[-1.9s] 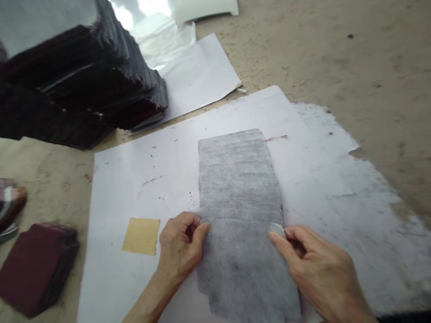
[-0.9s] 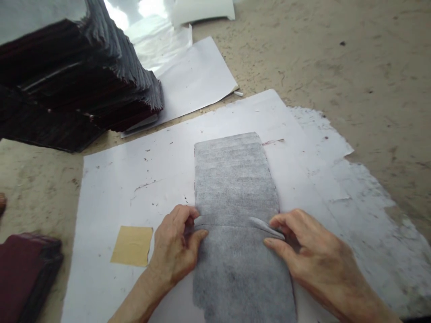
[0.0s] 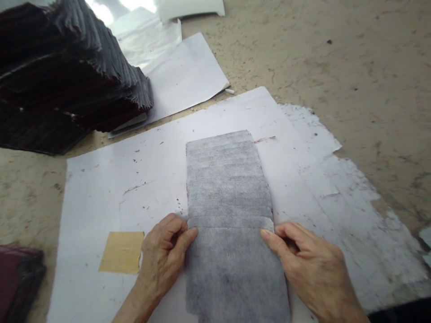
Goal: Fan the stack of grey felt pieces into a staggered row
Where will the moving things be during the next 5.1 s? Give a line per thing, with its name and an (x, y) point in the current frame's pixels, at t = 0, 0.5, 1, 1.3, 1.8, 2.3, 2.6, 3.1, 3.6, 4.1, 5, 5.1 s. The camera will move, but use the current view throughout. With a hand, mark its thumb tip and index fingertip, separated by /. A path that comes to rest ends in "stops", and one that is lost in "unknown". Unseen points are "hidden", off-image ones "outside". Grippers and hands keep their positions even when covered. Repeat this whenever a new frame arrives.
left hand: (193, 227)/(182, 244) (194, 228)/(186, 236) (191, 225)/(193, 207) (192, 225)/(190, 215) (191, 221)/(186, 233) (193, 221)/(181, 236) (193, 222)/(182, 236) (194, 223)/(184, 236) (193, 221)/(185, 235) (191, 221)/(184, 236) (195, 222)/(185, 231) (195, 225)/(185, 235)
right hand: (270, 227)/(278, 247) (271, 228)/(276, 228) (264, 220)/(268, 214) (263, 218)/(267, 212) (269, 223)/(279, 237) (270, 224)/(285, 243) (269, 224)/(285, 243) (269, 228)/(285, 246) (269, 227)/(286, 244) (268, 224)/(284, 245) (269, 229)/(278, 236) (268, 229)/(279, 237)

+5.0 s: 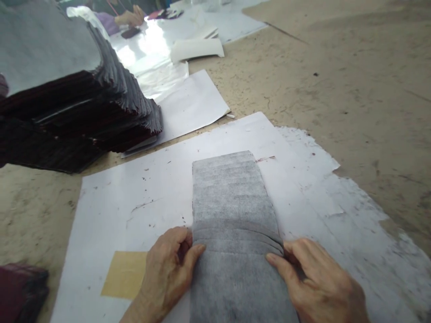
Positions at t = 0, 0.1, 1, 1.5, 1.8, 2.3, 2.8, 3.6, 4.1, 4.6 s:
left hand: (199, 242)/(189, 252) (199, 245)/(189, 255) (195, 244)/(187, 259) (196, 244)/(186, 259) (198, 244)/(186, 260) (197, 243)/(186, 261) (197, 240)/(197, 212) (197, 242)/(190, 253) (196, 244)/(189, 259) (195, 245)/(189, 260)
right hand: (274, 250)/(284, 259) (273, 251)/(285, 259) (273, 244)/(288, 266) (274, 245)/(288, 266) (275, 243)/(291, 268) (275, 245)/(292, 270) (271, 237)/(265, 211) (271, 252)/(288, 268) unknown

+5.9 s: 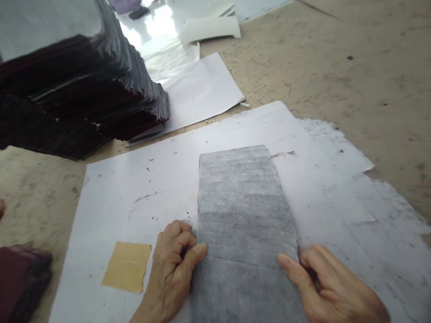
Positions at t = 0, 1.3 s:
left hand: (202, 243)/(193, 258) (205, 237)/(207, 212)

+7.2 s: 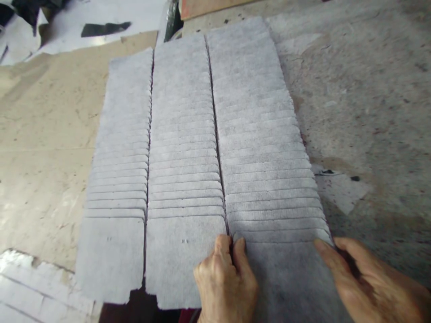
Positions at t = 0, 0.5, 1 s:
left hand: (234, 240)/(236, 254) (233, 240)/(226, 243) (237, 240)/(234, 225)

